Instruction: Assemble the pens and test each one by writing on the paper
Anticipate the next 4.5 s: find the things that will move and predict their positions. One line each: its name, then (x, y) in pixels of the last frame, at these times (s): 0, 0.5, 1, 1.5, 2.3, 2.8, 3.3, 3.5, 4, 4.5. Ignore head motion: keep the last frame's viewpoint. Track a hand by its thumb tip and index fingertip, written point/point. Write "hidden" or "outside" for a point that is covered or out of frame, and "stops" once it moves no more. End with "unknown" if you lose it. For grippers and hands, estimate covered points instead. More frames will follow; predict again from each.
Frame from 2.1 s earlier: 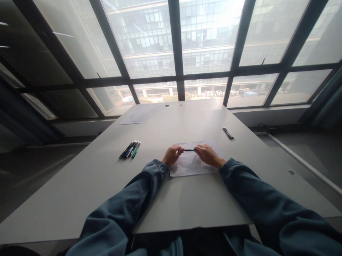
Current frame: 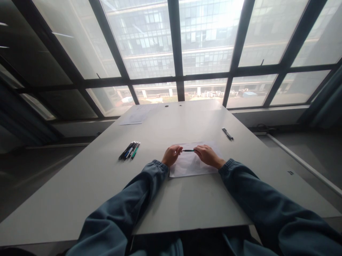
teal and black pen: (192, 151) (193, 150) (193, 150) (193, 151) (193, 145) (206, 147) (206, 148) (205, 149) (207, 150) (204, 139)
left hand: (183, 147)/(181, 154) (185, 150)/(183, 154) (185, 150)/(184, 152) (185, 150)/(185, 151) (184, 150)/(185, 151) (182, 148)/(184, 150) (179, 149)/(182, 148) (179, 150)/(182, 148) (180, 151)/(182, 150) (185, 156)/(186, 150)
right hand: (195, 152)/(195, 153) (195, 151)/(195, 153) (195, 151)/(194, 152) (195, 152)/(195, 154) (201, 140)/(198, 142) (213, 136)/(211, 138) (214, 135)/(212, 143) (210, 137)/(211, 143) (208, 137)/(205, 137) (215, 133)/(205, 137)

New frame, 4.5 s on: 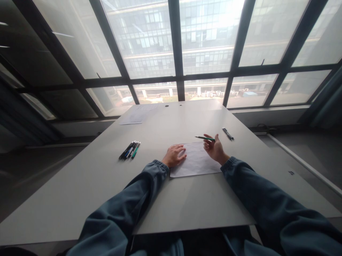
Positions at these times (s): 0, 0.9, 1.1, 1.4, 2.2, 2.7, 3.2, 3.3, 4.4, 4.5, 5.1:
teal and black pen: (205, 139) (206, 144) (205, 144) (205, 144) (203, 147) (203, 147) (203, 147) (202, 147) (194, 149) stops
left hand: (186, 155)/(186, 150) (187, 157)/(187, 150) (187, 157)/(187, 150) (187, 157)/(187, 150) (187, 157)/(187, 150) (187, 156)/(187, 150) (189, 154)/(187, 143) (188, 154)/(187, 143) (186, 151)/(186, 150) stops
right hand: (216, 132)/(206, 136) (197, 145)/(199, 148) (197, 146)/(199, 148) (198, 145)/(200, 149) (195, 150)/(198, 151) (195, 150)/(198, 151) (197, 145)/(197, 147) (197, 146)/(196, 148) (201, 142)/(195, 145) (201, 142)/(195, 145) (198, 144)/(196, 151)

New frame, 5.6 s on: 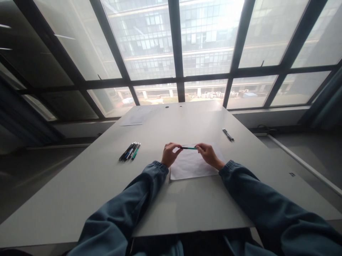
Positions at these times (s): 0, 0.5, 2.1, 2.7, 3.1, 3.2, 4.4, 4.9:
teal and black pen: (189, 148) (188, 148) hidden (232, 135) stops
left hand: (182, 149)/(181, 148) (183, 149)/(181, 148) (176, 147)/(180, 145) (176, 147)/(180, 146) (176, 147)/(180, 147) (176, 147)/(180, 148) (177, 148)/(181, 149) (179, 153)/(183, 153)

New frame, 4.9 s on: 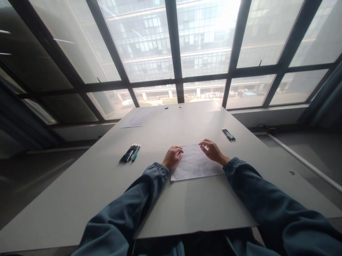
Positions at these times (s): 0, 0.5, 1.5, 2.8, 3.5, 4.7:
black pen: hidden hidden (126, 154) hidden (177, 147) (191, 146)
left hand: (180, 154)/(184, 153) (181, 155)/(184, 155) (150, 143)/(152, 141) unknown
right hand: (202, 146)/(199, 146) (198, 155)/(195, 155) (198, 156)/(195, 156) (199, 155)/(196, 156) (199, 154)/(196, 154) (202, 145)/(200, 144)

